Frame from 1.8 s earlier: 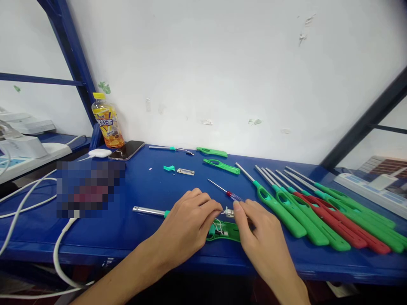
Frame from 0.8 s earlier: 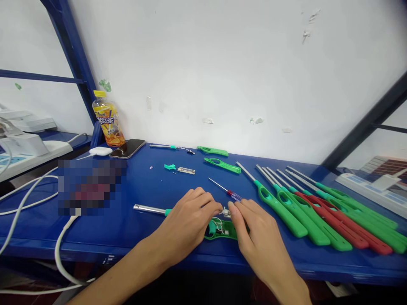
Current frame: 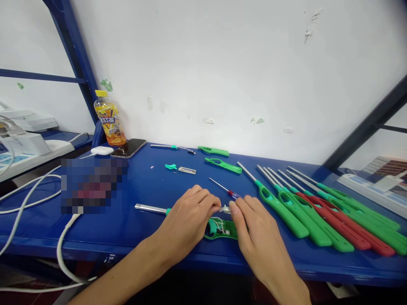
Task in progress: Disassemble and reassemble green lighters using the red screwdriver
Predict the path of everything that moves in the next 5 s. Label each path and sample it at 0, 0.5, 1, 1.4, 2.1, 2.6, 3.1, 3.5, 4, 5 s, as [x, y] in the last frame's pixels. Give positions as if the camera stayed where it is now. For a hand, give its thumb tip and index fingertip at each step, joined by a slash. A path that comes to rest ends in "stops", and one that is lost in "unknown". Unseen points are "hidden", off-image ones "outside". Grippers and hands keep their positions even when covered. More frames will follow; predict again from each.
clear lighter fuel tank: [230, 210] [230, 211] [231, 210] [234, 210] [240, 217] [240, 222] [242, 222] [243, 222] [241, 225] [239, 229]
left hand: [217, 204]/[219, 212] [215, 205]/[219, 214] [217, 204]/[220, 213] [204, 215]/[215, 220] [196, 240]/[211, 226] [200, 242]/[214, 230] [200, 236]/[215, 231] [203, 233]/[211, 234] [201, 232]/[213, 232] [196, 230]/[218, 230]
right hand: [231, 207]/[232, 222] [231, 208]/[233, 226] [233, 205]/[235, 223] [232, 204]/[232, 218] [229, 206]/[237, 226] [225, 211]/[231, 222] [230, 210]/[235, 224] [230, 212]/[231, 221] [234, 214]/[232, 226] [234, 229]/[224, 223]

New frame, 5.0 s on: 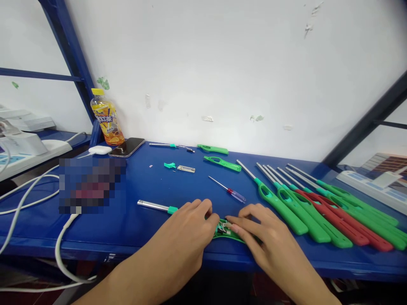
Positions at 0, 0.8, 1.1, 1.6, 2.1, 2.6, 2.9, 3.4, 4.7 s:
green long-nozzle lighter: [218, 229] [218, 231] [218, 232] [216, 228] [216, 228] [216, 228] [216, 228] [217, 230] [210, 226]
green lighter casing half: [223, 164] [223, 164] [223, 164] [223, 164] [223, 164] [223, 164] [223, 164] [223, 164] [223, 144]
left hand: [196, 229]/[217, 229] [192, 230]/[223, 228] [190, 229]/[225, 227] [203, 224]/[215, 229] [208, 225]/[214, 225] [209, 224]/[216, 228] [207, 224]/[220, 230] [196, 225]/[224, 231] [191, 213]/[223, 203]
right hand: [233, 227]/[223, 221] [243, 226]/[232, 228] [242, 226]/[235, 232] [243, 226]/[232, 228] [241, 228]/[228, 221] [241, 228]/[228, 222] [240, 228]/[227, 223] [240, 228]/[228, 221] [225, 150]/[222, 142]

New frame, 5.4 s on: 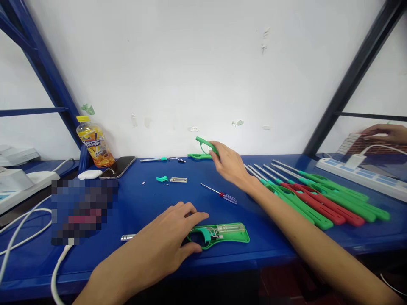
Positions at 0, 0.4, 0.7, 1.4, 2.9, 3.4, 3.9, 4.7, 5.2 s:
green long-nozzle lighter: [206, 236] [200, 227] [200, 227] [195, 227] [197, 229] [193, 224] [198, 218] [207, 221] [207, 219]
green lighter casing half: [209, 147] [207, 149] [206, 151] [215, 216] [206, 228] [203, 222] [209, 219] [219, 222] [218, 221]
left hand: [197, 243]/[211, 218] [178, 226]/[190, 208] [175, 220]/[181, 213] [174, 219]/[181, 195] [177, 221]/[179, 225] [177, 219]/[175, 220] [171, 205]/[176, 205] [183, 208]/[187, 215] [185, 209]/[190, 215]
right hand: [212, 153]/[208, 144] [209, 154]/[205, 145] [207, 154]/[205, 150] [213, 228]/[210, 207] [209, 213]/[225, 227] [200, 227]/[212, 223] [206, 221]/[215, 225] [213, 223]/[219, 233] [210, 224]/[218, 232]

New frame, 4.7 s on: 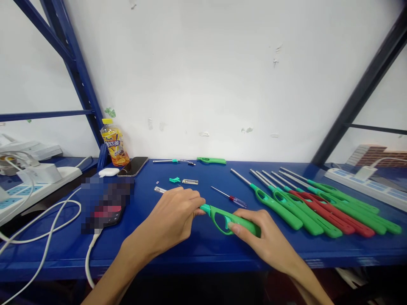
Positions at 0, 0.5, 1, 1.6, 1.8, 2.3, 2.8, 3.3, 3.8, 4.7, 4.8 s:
green long-nozzle lighter: [223, 219] [222, 218] [208, 215] [206, 220] stops
green lighter casing half: [233, 221] [232, 220] [217, 216] [218, 221] stops
left hand: [199, 206]/[203, 213] [201, 207]/[204, 214] [190, 211]/[197, 215] [161, 203]/[178, 183] [161, 201]/[177, 182] [167, 199]/[180, 191] [172, 196]/[175, 203] [166, 190]/[169, 194] [163, 196]/[168, 202] [185, 195]/[186, 200] [186, 196]/[186, 204]
right hand: [227, 222]/[231, 232] [224, 223]/[230, 231] [227, 221]/[211, 211] [242, 205]/[229, 199] [242, 203]/[230, 197] [240, 204]/[230, 201] [241, 208]/[229, 207] [242, 209]/[229, 207] [236, 210]/[225, 211] [237, 205]/[230, 208] [237, 205]/[231, 206]

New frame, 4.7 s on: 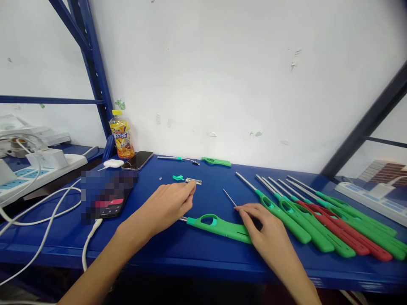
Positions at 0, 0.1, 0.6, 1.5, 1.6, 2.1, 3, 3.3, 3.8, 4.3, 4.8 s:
red screwdriver: [236, 206] [237, 206] [233, 218] [228, 222] [229, 222] [232, 213] [257, 208] [258, 207] stops
left hand: [189, 194]/[189, 200] [190, 196]/[189, 203] [193, 200]/[193, 208] [221, 219]/[223, 224] [219, 218]/[222, 224] [221, 219]/[223, 224] [222, 201]/[227, 202] [223, 197]/[226, 197] [225, 196]/[224, 197] [230, 199]/[224, 204] [226, 198]/[226, 203]
right hand: [242, 210]/[234, 213] [242, 210]/[235, 211] [239, 213]/[232, 210] [240, 220]/[232, 218] [243, 223]/[233, 218] [244, 217]/[238, 214] [274, 208]/[274, 206] stops

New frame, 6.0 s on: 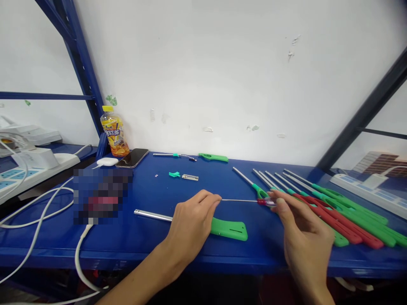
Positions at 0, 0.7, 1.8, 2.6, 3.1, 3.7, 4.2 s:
green long-nozzle lighter: [211, 226] [206, 225] [202, 220] stops
green lighter casing half: [220, 228] [236, 229] [228, 223] [229, 220] stops
red screwdriver: [258, 202] [284, 212] [248, 192] [251, 196] stops
left hand: [216, 201]/[224, 202] [237, 217]/[243, 221] [227, 229]/[232, 219] [227, 225]/[232, 217] stops
right hand: [278, 202]/[274, 194] [287, 214]/[322, 200] [241, 191]/[242, 175] [246, 179]/[244, 190] [251, 183]/[248, 189] [259, 175]/[246, 194] [255, 176]/[247, 187]

